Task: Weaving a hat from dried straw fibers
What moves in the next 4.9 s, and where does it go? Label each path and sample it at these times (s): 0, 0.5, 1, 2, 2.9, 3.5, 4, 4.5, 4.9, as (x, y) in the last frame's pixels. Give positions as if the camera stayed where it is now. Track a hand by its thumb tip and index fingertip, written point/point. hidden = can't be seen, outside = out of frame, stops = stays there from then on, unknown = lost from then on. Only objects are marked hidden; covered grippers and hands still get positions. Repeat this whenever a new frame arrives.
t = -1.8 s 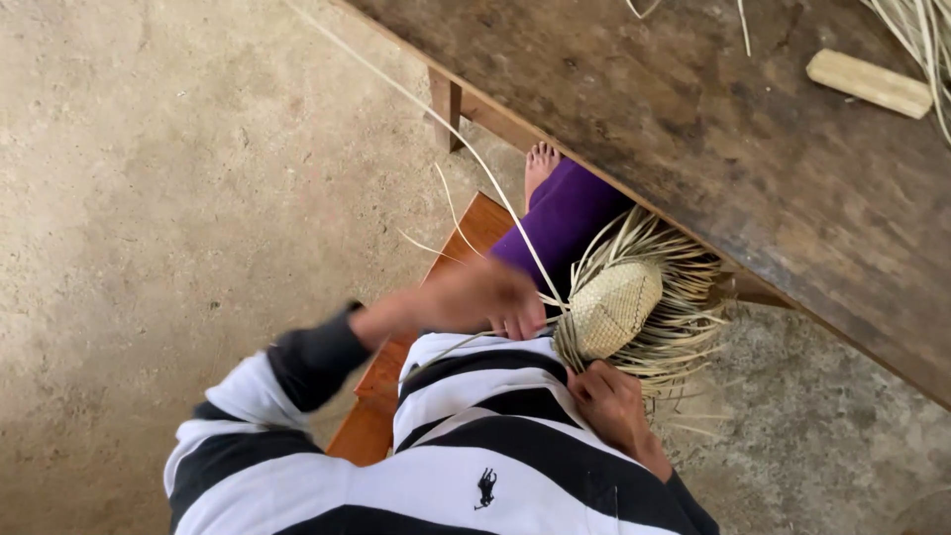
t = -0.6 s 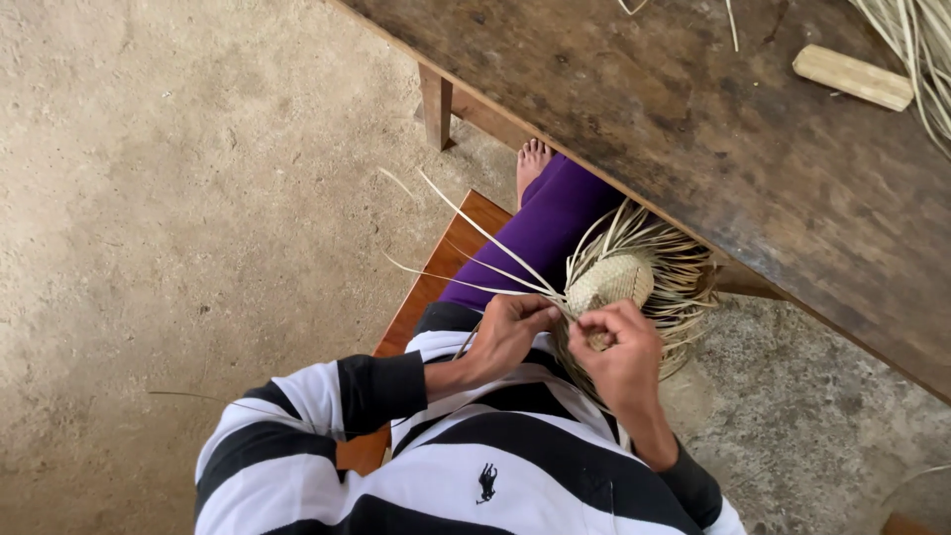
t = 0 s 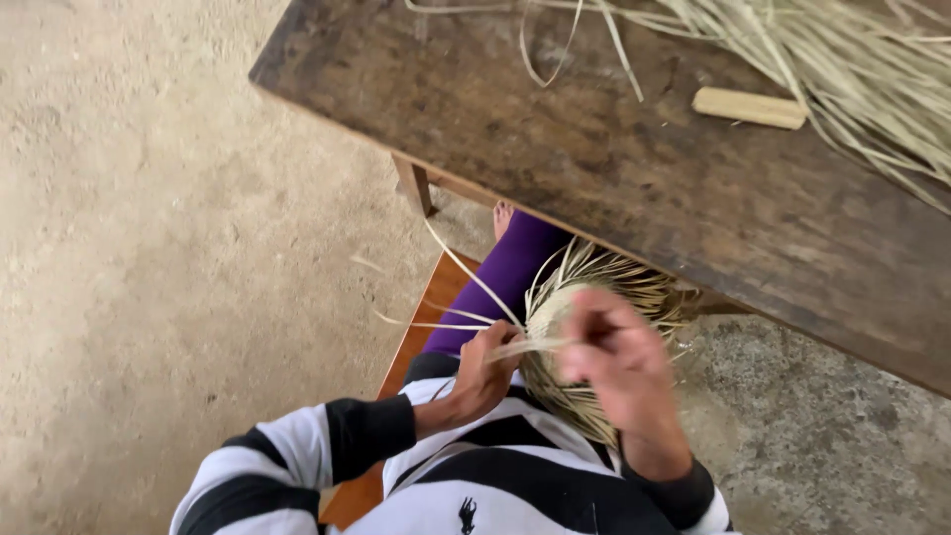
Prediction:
partly woven straw hat: (565, 320) (587, 332) (618, 313) (616, 310) (624, 334) (585, 324) (581, 329) stops
left hand: (521, 337)/(520, 340) (552, 344)/(545, 357) (591, 349)/(605, 343) (571, 349)/(580, 343) (598, 337)/(551, 349) (522, 341)/(520, 339) (540, 343)/(527, 342) (538, 344)/(534, 354) (535, 351)/(537, 352)
right hand: (561, 355)/(574, 297) (746, 417)/(813, 421) (548, 369)/(553, 363) (578, 347)/(572, 326) (443, 429)/(435, 441) (524, 366)/(535, 375) (527, 377)/(533, 385) (523, 380)/(526, 379) (560, 370)/(567, 358)

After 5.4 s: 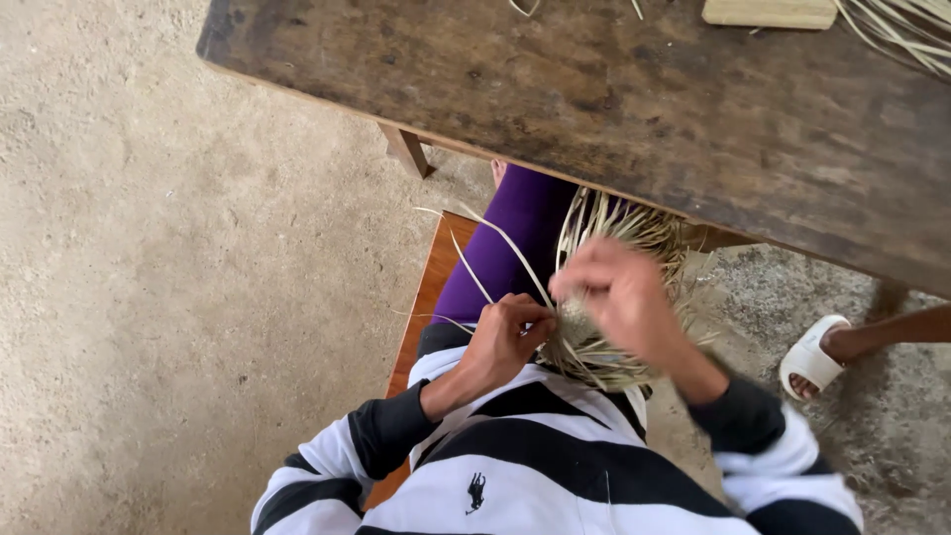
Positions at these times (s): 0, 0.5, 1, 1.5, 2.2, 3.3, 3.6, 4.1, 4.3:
partly woven straw hat: (591, 302) (586, 296) (592, 288) (589, 285) (592, 273) (572, 278) stops
left hand: (551, 323)/(558, 327) (547, 314)/(548, 322) (546, 319)/(542, 330) (539, 312)/(544, 318) (537, 313)/(539, 313) (529, 303)/(531, 303) (509, 297)/(513, 295) (533, 297)/(536, 294) (533, 303)/(538, 300)
right hand: (557, 282)/(556, 295) (563, 317)/(552, 295) (537, 302)/(548, 304) (549, 341)/(558, 347) (523, 266)/(529, 275) (585, 315)/(582, 309) (540, 331)/(541, 328) (536, 337)/(530, 333) (530, 301)/(523, 300)

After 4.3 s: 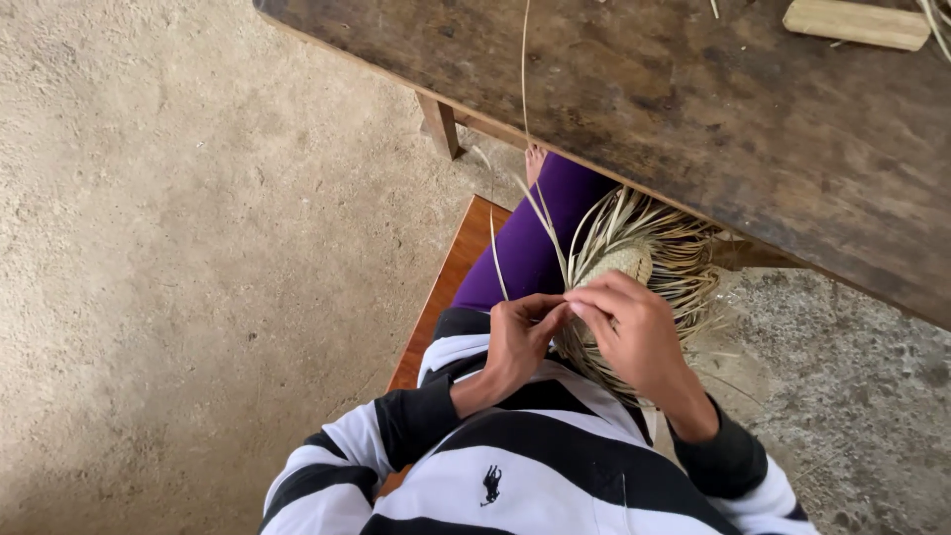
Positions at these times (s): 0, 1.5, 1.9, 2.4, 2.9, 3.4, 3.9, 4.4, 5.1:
partly woven straw hat: (612, 284) (615, 286) (615, 289) (614, 291) (618, 289) (608, 285) (611, 287) (624, 300) (612, 302)
right hand: (569, 304)/(561, 302) (573, 282)/(579, 281) (585, 285)/(576, 287) (577, 335)/(582, 337) (594, 338)/(587, 330) (567, 356)/(571, 356) (643, 397)/(636, 393) (617, 282)/(597, 279) (638, 274)/(635, 273)

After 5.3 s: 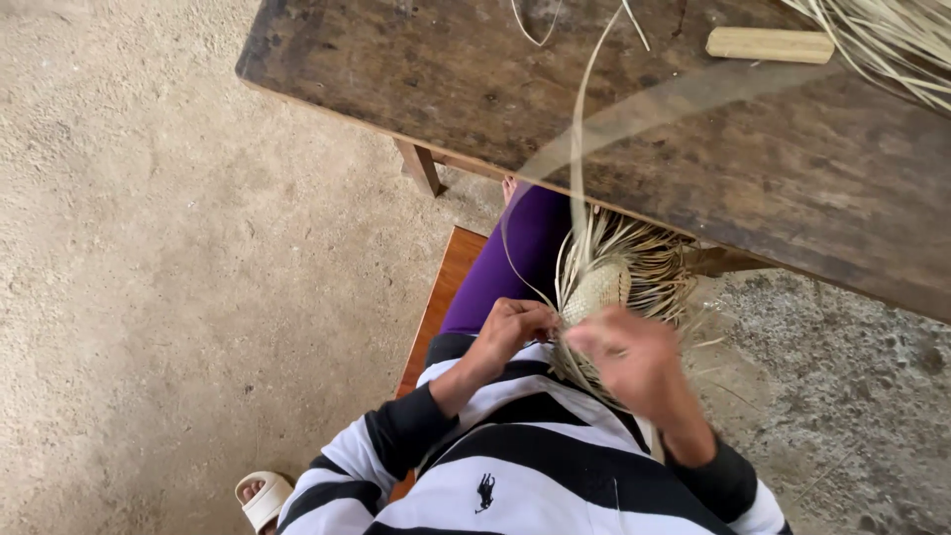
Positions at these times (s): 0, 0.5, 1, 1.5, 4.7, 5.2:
partly woven straw hat: (596, 302) (590, 305) (587, 306) (586, 306) (682, 86) (682, 86)
left hand: (557, 315)/(560, 325) (548, 323)/(549, 325) (545, 319)/(550, 323) (544, 306)/(540, 329) (587, 502)/(563, 436) unknown
right hand: (577, 334)/(564, 336) (513, 362)/(497, 359) (552, 293)/(561, 310) (589, 379)/(571, 377) (617, 381)/(617, 384) (600, 328)/(611, 338)

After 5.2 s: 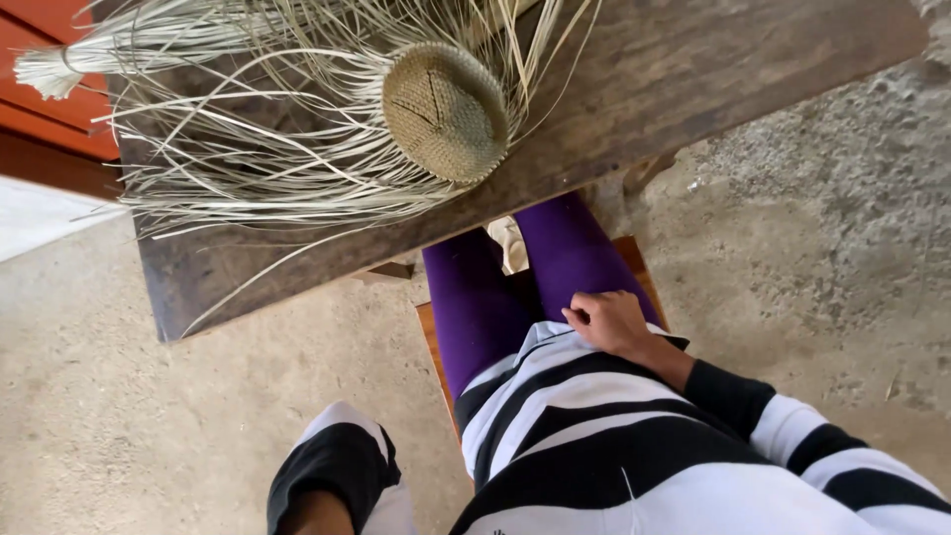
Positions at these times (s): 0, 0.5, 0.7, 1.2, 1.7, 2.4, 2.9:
partly woven straw hat: (444, 114) (444, 114) (444, 114) (447, 121) (443, 117) outside (241, 30)
right hand: (566, 312)/(581, 314) (559, 298)/(566, 297) (567, 169)/(565, 176) (515, 119)/(510, 119) (517, 118)/(517, 113) (400, 107)/outside outside

